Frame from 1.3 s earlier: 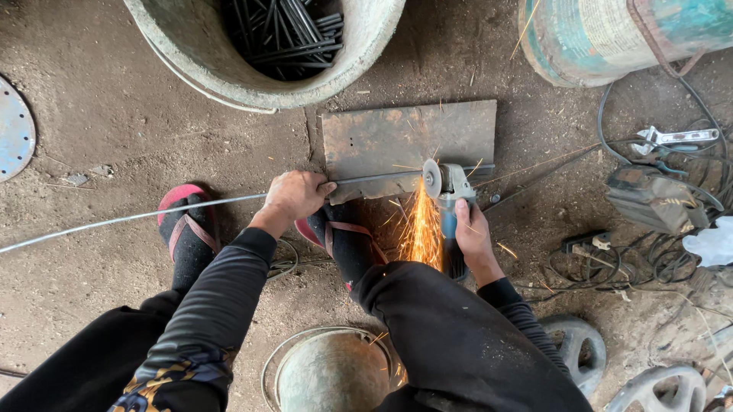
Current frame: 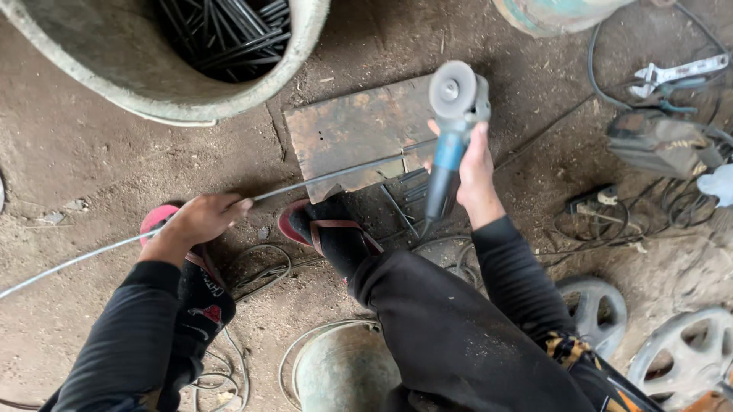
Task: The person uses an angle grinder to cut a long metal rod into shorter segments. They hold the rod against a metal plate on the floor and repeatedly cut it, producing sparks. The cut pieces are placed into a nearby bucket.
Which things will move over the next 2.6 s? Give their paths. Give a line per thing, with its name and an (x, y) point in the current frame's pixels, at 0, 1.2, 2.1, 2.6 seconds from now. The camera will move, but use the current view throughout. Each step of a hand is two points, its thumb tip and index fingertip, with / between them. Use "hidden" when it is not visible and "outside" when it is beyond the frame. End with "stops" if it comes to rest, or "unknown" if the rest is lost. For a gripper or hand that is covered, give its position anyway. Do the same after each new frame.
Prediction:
angle grinder: (450, 143) (464, 245) (459, 245) (452, 234)
long metal rod: (218, 211) (279, 197) (284, 199) (275, 204)
left hand: (255, 201)/(245, 213) (312, 188)/(281, 169) (311, 195)/(275, 189) (315, 192)/(290, 185)
right hand: (488, 117)/(447, 107) (492, 236)/(459, 231) (487, 233)/(456, 229) (472, 222)/(450, 217)

